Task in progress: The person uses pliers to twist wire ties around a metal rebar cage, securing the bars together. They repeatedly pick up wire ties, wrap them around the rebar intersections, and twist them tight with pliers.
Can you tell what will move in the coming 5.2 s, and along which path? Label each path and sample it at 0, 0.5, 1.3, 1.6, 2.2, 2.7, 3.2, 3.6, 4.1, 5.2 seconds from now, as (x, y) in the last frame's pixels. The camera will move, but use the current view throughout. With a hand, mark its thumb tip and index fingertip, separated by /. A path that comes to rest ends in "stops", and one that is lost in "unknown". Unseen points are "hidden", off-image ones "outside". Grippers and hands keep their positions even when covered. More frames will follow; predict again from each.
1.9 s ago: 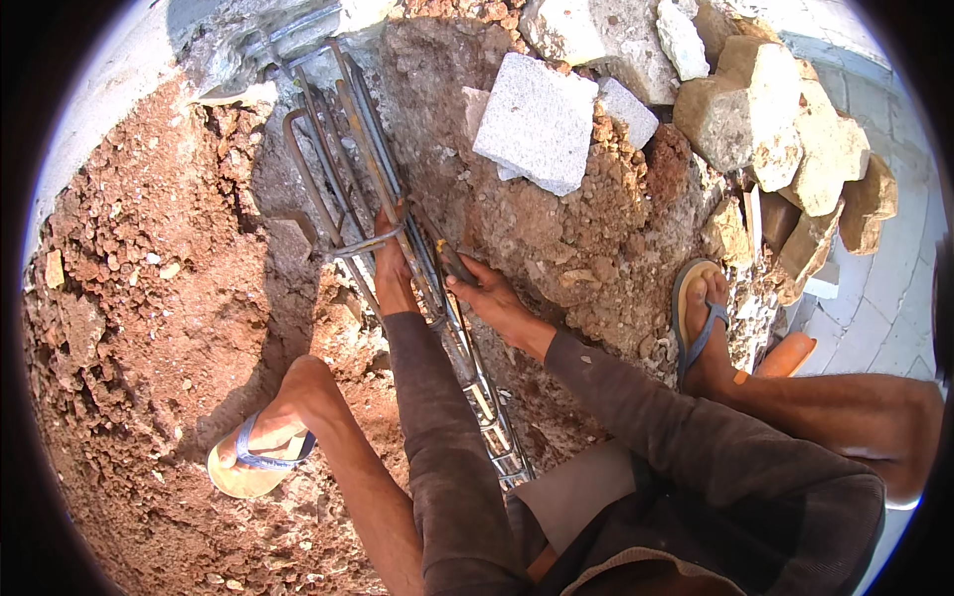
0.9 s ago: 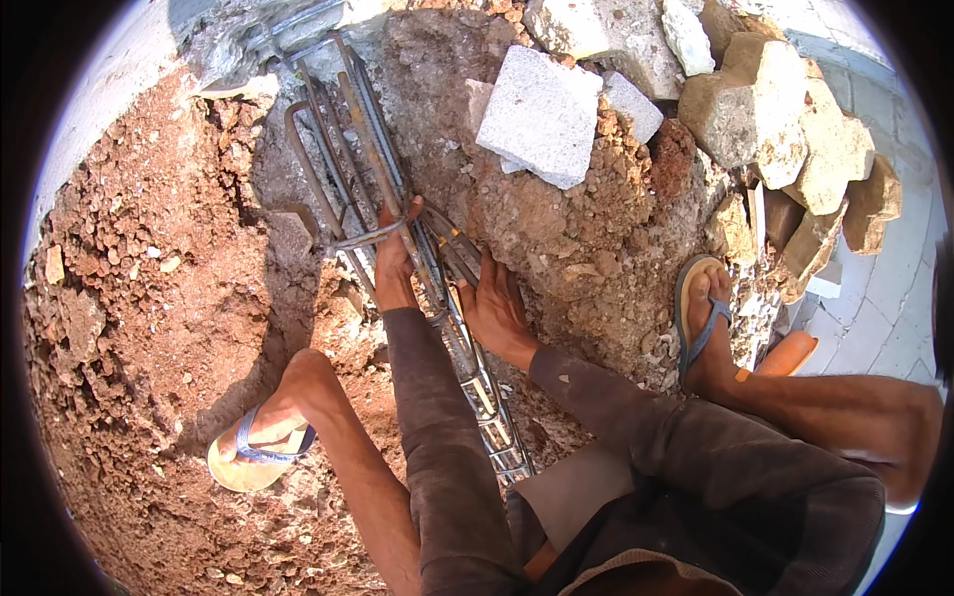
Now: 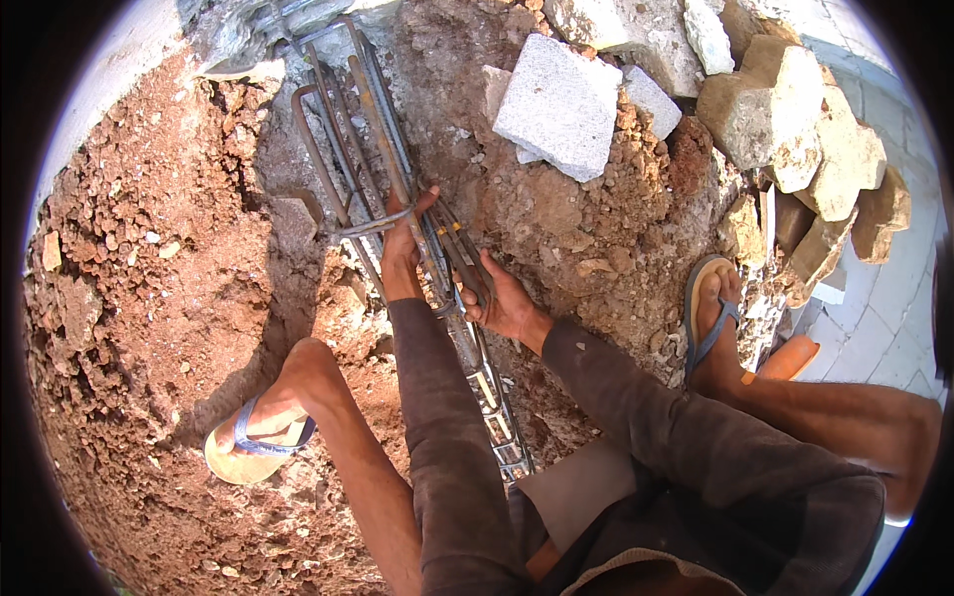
metal pliers with yellow bands: (453, 237) (453, 235) (454, 229) (455, 233) (451, 237) (458, 234) (453, 231) (462, 232) (472, 265) (600, 339)
left hand: (440, 188)/(401, 173) (437, 188)/(400, 172) (408, 177)/(407, 168) (426, 186)/(411, 168) (427, 183)/(417, 174) (436, 186)/(413, 169) (402, 178)/(414, 172) (407, 183)/(405, 171) (400, 181)/(408, 172) (518, 285)/(516, 276)
right hand: (479, 254)/(455, 277) (460, 272)/(474, 256) (493, 241)/(469, 262) (467, 273)/(472, 266) (479, 246)/(453, 268) (462, 276)/(474, 256) (490, 245)/(459, 267) (467, 265)/(478, 261) (496, 290)/(481, 310) (606, 362)/(596, 346)

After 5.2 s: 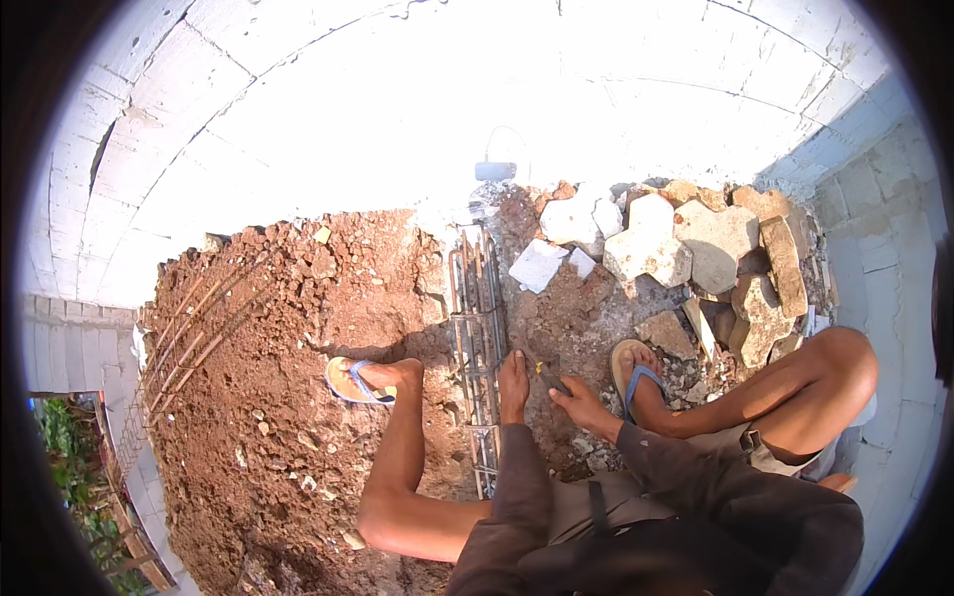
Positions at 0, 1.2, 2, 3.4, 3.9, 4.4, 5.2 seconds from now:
metal pliers with yellow bands: (547, 375) (698, 317) stops
thin wire tie: hidden (601, 338) (746, 331) (695, 301) (562, 360) (564, 358) (500, 359)
left hand: (519, 352)/(525, 357) (601, 351)/(602, 349) (738, 360)/(720, 338) (687, 339)/(683, 342) (564, 359)/(579, 368) (563, 359)/(581, 368) (490, 372)/(491, 367)
right hand: (549, 389)/(552, 390) (609, 326)/(597, 334) (792, 293)/(762, 268) (710, 238)/(694, 225) outside unknown

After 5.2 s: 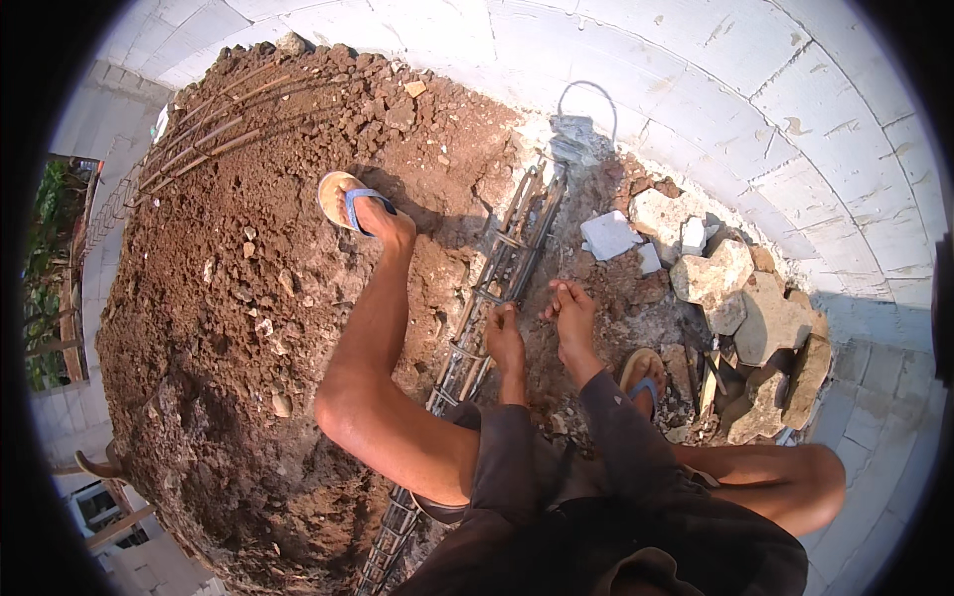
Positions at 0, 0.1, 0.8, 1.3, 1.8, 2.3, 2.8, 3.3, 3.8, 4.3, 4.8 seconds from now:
thin wire tie: (529, 299) (512, 307) (502, 309) (500, 298) (489, 286) (485, 291) (484, 295) (479, 298) (486, 295) (489, 293) (496, 298)
left hand: (511, 306)/(512, 302) (491, 313)/(492, 312) (476, 312)/(476, 311) (468, 304)/(470, 302) (471, 287)/(473, 284) (477, 290)/(476, 288) (479, 299)/(477, 301) (478, 300)/(478, 302) (485, 289)/(488, 291) stops
right hand: (559, 287)/(548, 286) (543, 303)/(534, 300) (524, 301)/(524, 294) (523, 299)/(516, 288) (508, 288)/(506, 283) (500, 287)/(500, 284) (496, 293)/(497, 294) (483, 299)/(499, 297) (497, 299)/(500, 301) (490, 293)/(498, 303) (506, 307)/(509, 307)

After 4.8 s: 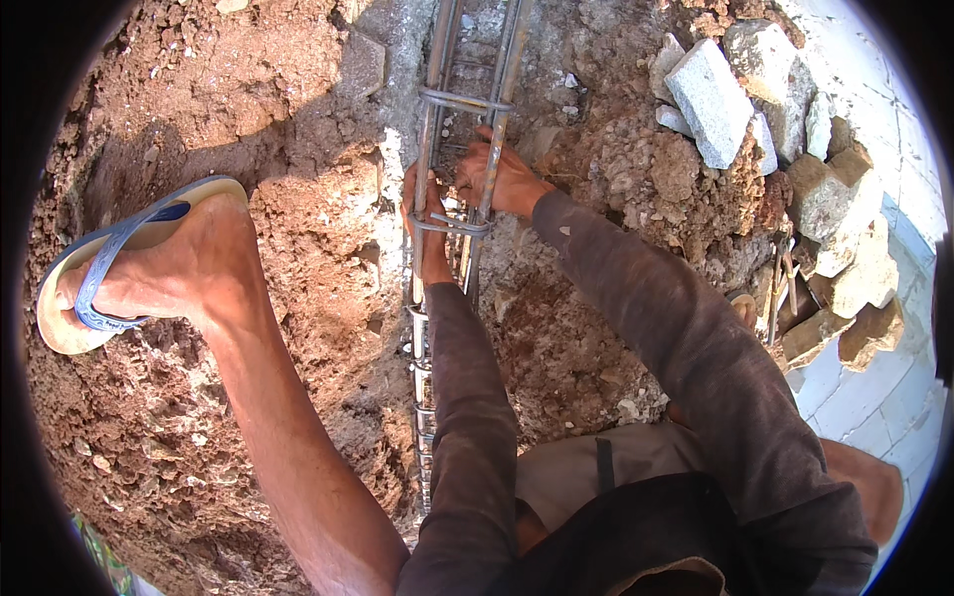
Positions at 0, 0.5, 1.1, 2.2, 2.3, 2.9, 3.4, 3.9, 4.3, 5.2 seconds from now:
metal pliers with yellow bands: (783, 277) (783, 277) (783, 277) (774, 261) (777, 263) (769, 298) (573, 189) (481, 155) (582, 206) (492, 171)
right hand: (467, 192)/(470, 189) (450, 181)/(453, 174) (495, 231)/(497, 186) (767, 315)/(776, 285) (769, 315)/(777, 285) (783, 392)/(794, 361) (618, 245)/(597, 211) (496, 191)/(489, 164) (618, 270)/(603, 234) (539, 214)/(508, 186)

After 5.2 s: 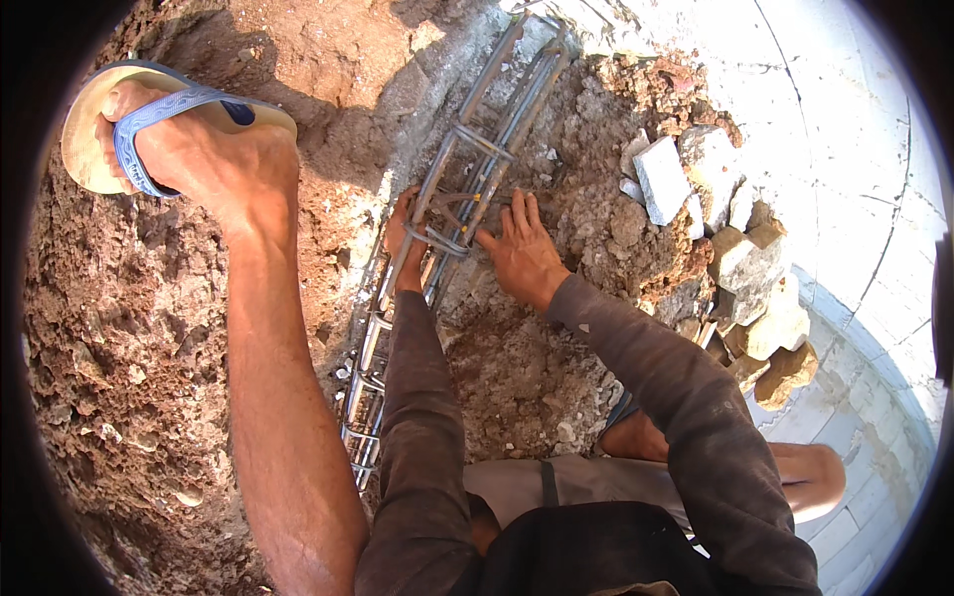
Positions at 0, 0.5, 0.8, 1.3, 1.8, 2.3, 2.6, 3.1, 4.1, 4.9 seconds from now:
right hand: (505, 255)/(483, 228) (511, 251)/(482, 230) (507, 262)/(482, 230) (518, 241)/(495, 222) (515, 230)/(506, 200) (502, 223)/(517, 215) (510, 230)/(528, 214) (497, 241)/(506, 216) (491, 245)/(486, 219) (501, 239)/(499, 212)

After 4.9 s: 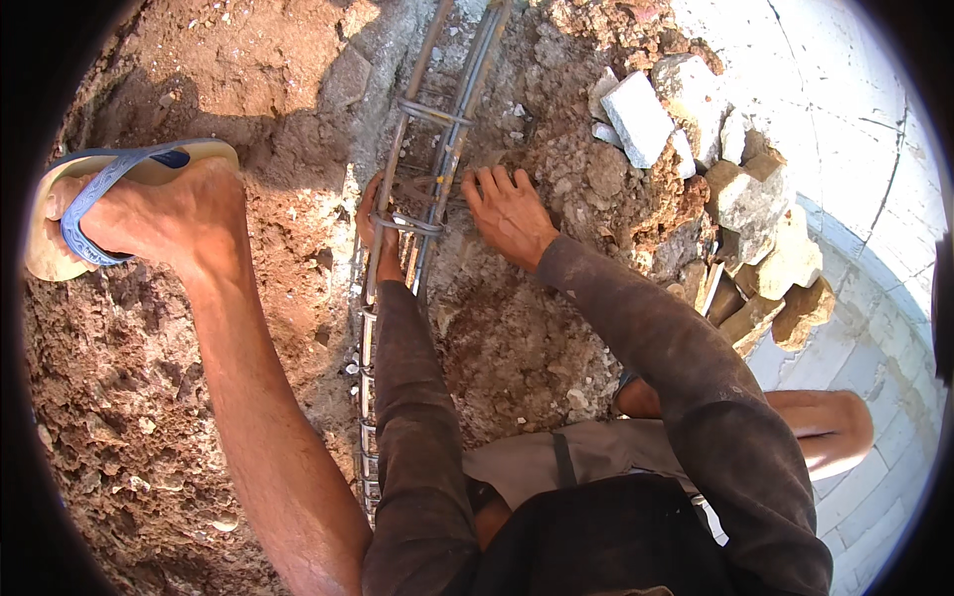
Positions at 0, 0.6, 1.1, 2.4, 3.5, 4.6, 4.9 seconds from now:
metal pliers with yellow bands: (438, 188) (440, 205) (439, 203) (442, 207) (439, 203) (443, 205) (437, 198)
right hand: (478, 209)/(470, 181) (461, 202)/(474, 217) (464, 227)/(482, 204) (456, 197)/(472, 233) (461, 204)/(484, 207) (464, 207)/(474, 211) (472, 226)/(477, 189)

